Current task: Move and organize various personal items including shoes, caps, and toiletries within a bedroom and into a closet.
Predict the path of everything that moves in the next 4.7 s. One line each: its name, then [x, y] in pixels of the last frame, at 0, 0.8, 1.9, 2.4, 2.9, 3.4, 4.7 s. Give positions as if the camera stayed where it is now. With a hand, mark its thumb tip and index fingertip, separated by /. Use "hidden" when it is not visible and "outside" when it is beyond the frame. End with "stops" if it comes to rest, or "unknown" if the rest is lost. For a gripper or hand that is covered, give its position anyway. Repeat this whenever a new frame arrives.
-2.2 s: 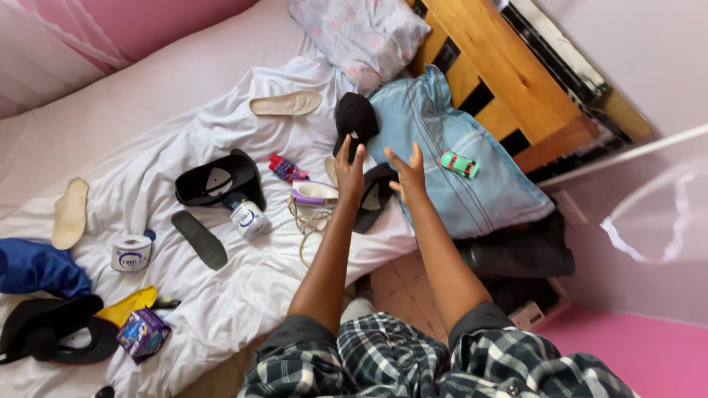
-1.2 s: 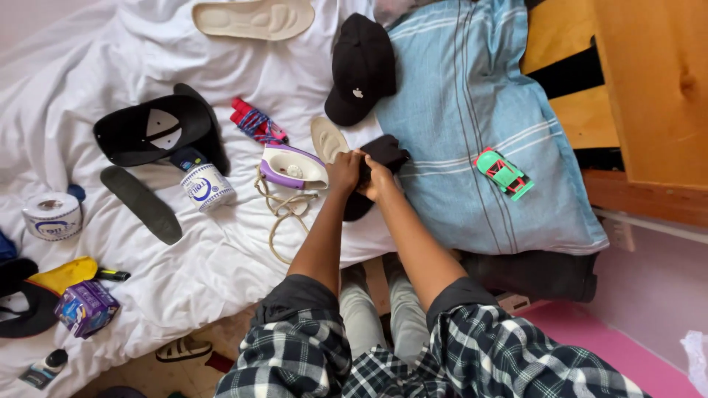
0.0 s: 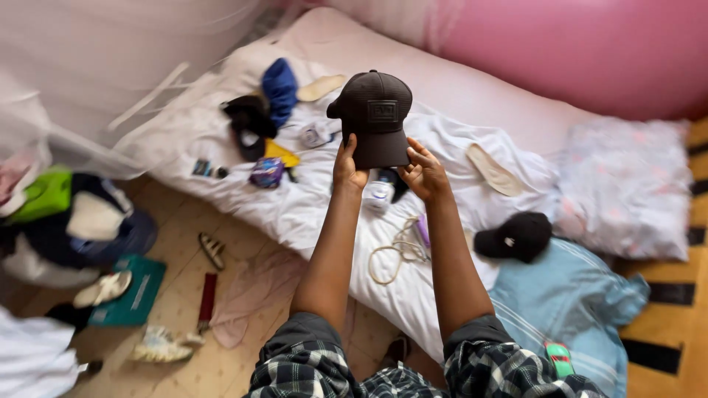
black cap with rectangular patch: [374, 116] outside outside outside hidden hidden hidden
left hand: [352, 135]/[356, 126] outside outside outside unknown
right hand: [412, 147]/[407, 136] [21, 189]/outside outside outside unknown

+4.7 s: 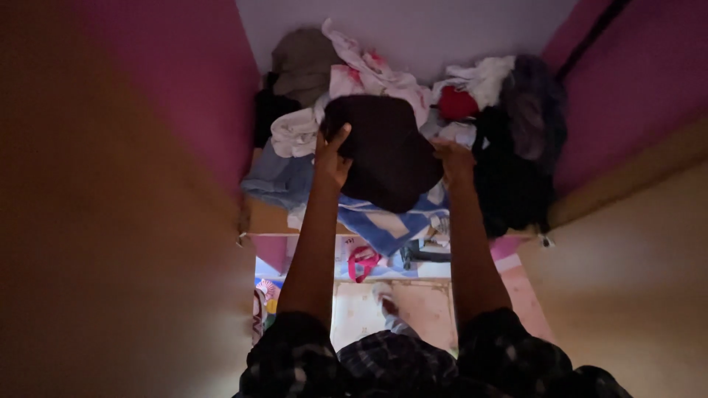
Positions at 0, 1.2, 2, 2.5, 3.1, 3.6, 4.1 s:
black cap with rectangular patch: [379, 149] [340, 180] [360, 191] [360, 191] hidden hidden hidden
left hand: [348, 128]/[333, 118] [340, 189]/[326, 174] [213, 334]/[168, 335] outside outside outside outside
right hand: [440, 148]/[432, 139] [341, 190]/[344, 152] [254, 279]/[233, 234] outside outside outside outside

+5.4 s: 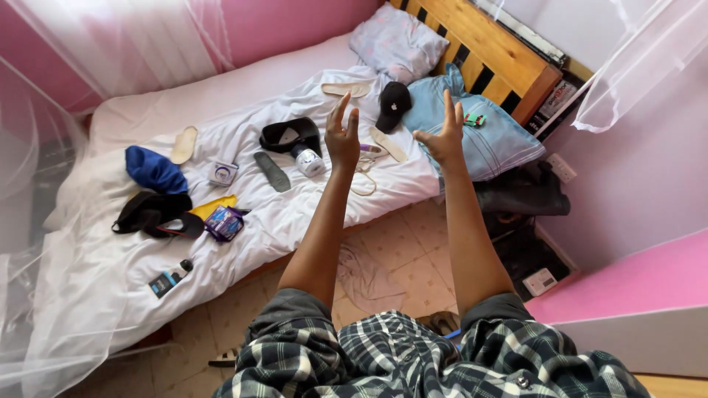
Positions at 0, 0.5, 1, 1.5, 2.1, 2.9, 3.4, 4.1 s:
black cap with white apple logo: [393, 105] [393, 105] [393, 105] [393, 105] [393, 105] [399, 112] [354, 103] outside
left hand: [355, 107]/[347, 92] [395, 73]/[388, 60] [413, 57]/[404, 45] [414, 69]/[405, 61] [408, 101]/[398, 101] [384, 97]/[378, 104] [343, 98]/[334, 103] outside
right hand: [412, 135]/[447, 86] [430, 105]/[464, 66] [435, 81]/[467, 50] [431, 83]/[454, 58] [421, 105]/[435, 86] [399, 83]/[395, 85] [359, 53]/[355, 49] [228, 363]/[212, 380]

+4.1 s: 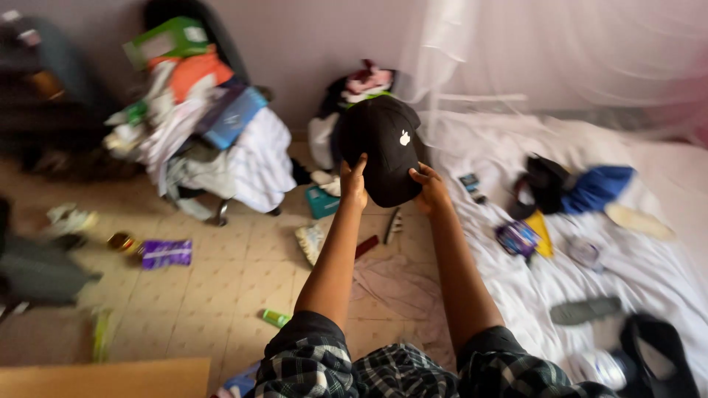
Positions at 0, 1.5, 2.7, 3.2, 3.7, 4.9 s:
black cap with white apple logo: [385, 147] outside outside outside hidden outside
left hand: [367, 153]/[354, 145] outside outside outside unknown
right hand: [412, 167]/[405, 159] outside outside outside unknown

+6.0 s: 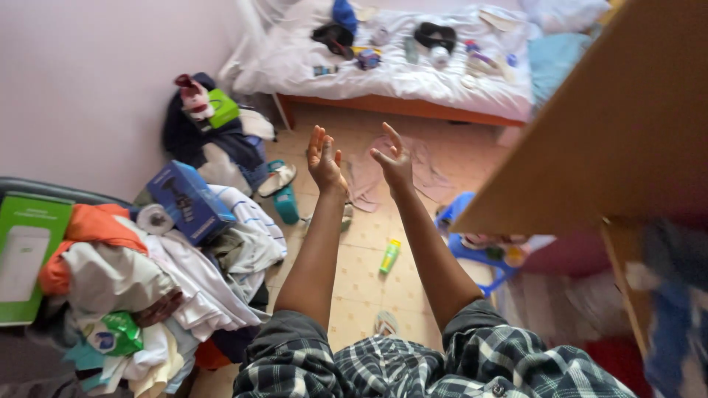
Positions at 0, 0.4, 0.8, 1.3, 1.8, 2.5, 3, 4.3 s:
left hand: [328, 138]/[316, 129] [311, 83]/[303, 78] [345, 41]/[340, 38] [389, 30]/[385, 28] [412, 15]/[410, 13] [438, 10]/[440, 7] [448, 2]/[450, 1] [435, 14]/[433, 18]
right hand: [372, 152]/[384, 124] [347, 88]/[358, 66] [376, 45]/[388, 30] [418, 39]/[432, 29] [436, 26]/[451, 19] [464, 8]/[475, 4] [472, 4]/[483, 0] [460, 13]/[467, 13]

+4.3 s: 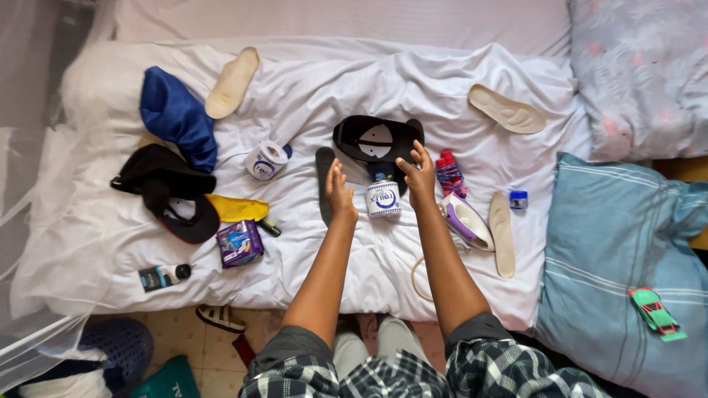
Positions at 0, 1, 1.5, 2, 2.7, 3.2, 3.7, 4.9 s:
dark blue cream jar: [382, 172] [375, 161] [308, 149] outside outside outside outside outside
left hand: [336, 167]/[336, 159] [358, 146]/[358, 148] [296, 157]/[273, 136] outside outside outside outside outside
right hand: [398, 161]/[417, 141] [366, 158]/[381, 141] [329, 137]/[324, 115] outside outside outside outside unknown

